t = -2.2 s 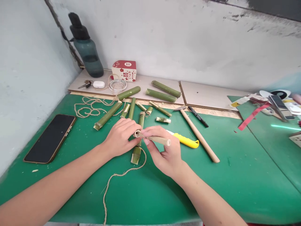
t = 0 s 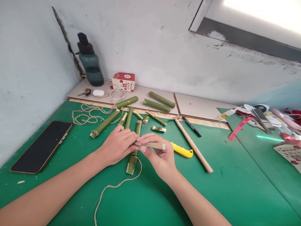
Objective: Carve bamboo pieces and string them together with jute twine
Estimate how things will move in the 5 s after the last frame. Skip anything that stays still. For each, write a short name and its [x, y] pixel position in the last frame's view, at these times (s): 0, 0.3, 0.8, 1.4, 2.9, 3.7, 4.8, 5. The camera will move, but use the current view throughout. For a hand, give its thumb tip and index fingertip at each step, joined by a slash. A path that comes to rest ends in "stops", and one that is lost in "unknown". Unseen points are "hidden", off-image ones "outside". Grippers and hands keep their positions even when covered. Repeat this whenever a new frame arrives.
wooden-handled carving chisel: [150, 145] [153, 142] [155, 146] [154, 158] [138, 128] [138, 125] [139, 135] [138, 133]
wooden-handled hammer: [192, 144] [192, 144] [192, 144] [192, 144] [180, 125] [183, 133] [218, 138] [215, 138]
left hand: [140, 147]/[137, 144] [139, 150]/[140, 142] [134, 146]/[138, 141] [139, 160]/[136, 143] [132, 134]/[129, 135] [131, 132]/[128, 135] [130, 139]/[128, 140] [129, 138]/[127, 139]
right hand: [141, 147]/[141, 144] [143, 145]/[144, 141] [145, 148]/[146, 145] [142, 157]/[142, 157] [175, 124]/[177, 121] [188, 130]/[180, 131] [220, 134]/[201, 140] [216, 138]/[200, 149]

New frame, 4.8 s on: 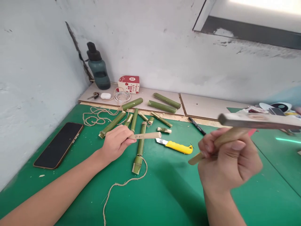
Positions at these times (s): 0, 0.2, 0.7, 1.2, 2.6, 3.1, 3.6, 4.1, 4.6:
wooden-handled carving chisel: [143, 136] [143, 134] [140, 129] [143, 132] [140, 128] [139, 128] [139, 128] [141, 131] [139, 127]
wooden-handled hammer: [226, 139] [222, 139] [188, 136] [189, 139] [234, 147] [225, 140] [182, 138] [208, 138] [219, 133]
left hand: [135, 140]/[133, 141] [135, 139]/[133, 140] [132, 135]/[131, 137] [133, 135]/[132, 137] [132, 132]/[130, 135] stops
right hand: [225, 135]/[206, 142] [221, 140]/[204, 150] [198, 136]/[186, 140] [206, 135]/[191, 141] [215, 142]/[197, 145] [211, 140]/[195, 145] [191, 137]/[180, 141] [210, 137]/[196, 143] [208, 134]/[192, 135]

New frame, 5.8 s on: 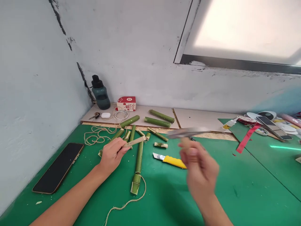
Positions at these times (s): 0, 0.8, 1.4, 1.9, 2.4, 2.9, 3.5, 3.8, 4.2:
wooden-handled carving chisel: [134, 142] [137, 146] [136, 144] [136, 143] [134, 143] [135, 150] [149, 176] [153, 177] [156, 177]
wooden-handled hammer: [187, 147] [189, 150] [207, 153] [186, 149] [210, 153] [168, 155] [162, 174] [166, 174] [170, 172]
left hand: [129, 148]/[127, 151] [130, 149]/[129, 151] [129, 147]/[129, 149] [129, 148]/[130, 150] [128, 148]/[128, 151] [129, 152]/[129, 154] [147, 177]/[139, 163] [148, 176]/[140, 166] [145, 170]/[135, 164]
right hand: [188, 150]/[178, 154] [197, 148]/[189, 156] [202, 148]/[192, 154] [185, 150]/[175, 154] [205, 150]/[190, 149] [176, 152]/[168, 156] [145, 186]/[149, 178] [147, 183]/[160, 179] [148, 184]/[167, 179]

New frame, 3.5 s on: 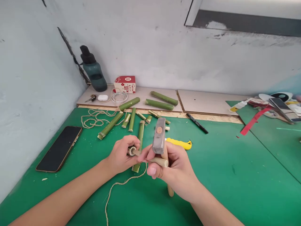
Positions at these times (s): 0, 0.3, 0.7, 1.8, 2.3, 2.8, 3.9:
wooden-handled carving chisel: [150, 159] [155, 159] [157, 160] [171, 132] [179, 127] [177, 129] hidden
wooden-handled hammer: [165, 157] [170, 156] [176, 154] [191, 142] [196, 142] [196, 141] [193, 130]
short bamboo piece with bored hole: [132, 151] [135, 154] [131, 152] [136, 135] [146, 149] [133, 139] [120, 129]
left hand: [148, 158]/[139, 145] [149, 157]/[141, 148] [147, 152]/[136, 146] [137, 143]/[136, 134] [150, 152]/[150, 148] [141, 142]/[129, 137] [117, 115]/[122, 129]
right hand: [146, 169]/[151, 161] [148, 166]/[163, 161] [149, 167]/[170, 162] [181, 126]/[193, 133] [191, 122]/[202, 129] [184, 123]/[196, 130] [187, 129]/[187, 126]

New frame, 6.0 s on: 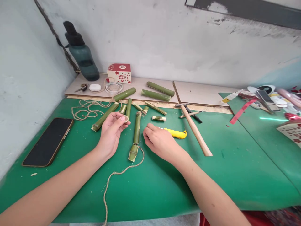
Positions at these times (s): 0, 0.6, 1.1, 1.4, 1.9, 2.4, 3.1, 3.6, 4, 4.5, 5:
short bamboo piece with bored hole: [125, 119] [122, 118] [135, 128] [138, 133] [144, 137] [147, 135] [148, 132] [124, 170] [127, 162] [127, 160] [124, 163]
left hand: [127, 117]/[122, 117] [124, 115]/[115, 112] [140, 134]/[135, 124] [139, 141]/[142, 129] [134, 137]/[137, 137] [136, 142]/[136, 143] [135, 137]/[135, 138] [124, 131]/[124, 131] [124, 161]/[117, 159] [127, 166]/[115, 165] [124, 167]/[112, 166]
right hand: [148, 135]/[147, 139] [131, 161]/[131, 165] [141, 130]/[142, 125] [139, 137]/[141, 133] [144, 140]/[144, 137] [145, 136]/[143, 135] [145, 133]/[150, 135] [125, 172]/[125, 171] [129, 160]/[128, 161] [143, 132]/[139, 130] [137, 162]/[132, 147]

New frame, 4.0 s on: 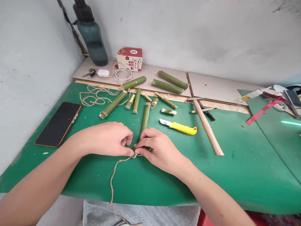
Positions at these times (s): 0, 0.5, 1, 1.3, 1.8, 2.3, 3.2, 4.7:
short bamboo piece with bored hole: [135, 152] [134, 150] [132, 152] [131, 151] [132, 151] [131, 150] [132, 138] [133, 148]
stubby green bamboo piece: [155, 102] [155, 102] [155, 102] [155, 102] [155, 102] [165, 104] [139, 139] [147, 154]
left hand: [132, 151]/[125, 148] [134, 155]/[123, 154] [131, 156]/[120, 154] [132, 155]/[120, 153] [135, 157]/[120, 153] [135, 160]/[119, 153] [138, 145]/[135, 141] [139, 148]/[136, 148]
right hand: [136, 151]/[135, 151] [153, 124]/[148, 121] [144, 153]/[140, 138] [139, 153]/[142, 134] [156, 109]/[157, 99] [164, 108]/[162, 100] [152, 136]/[140, 129] [151, 160]/[144, 149]

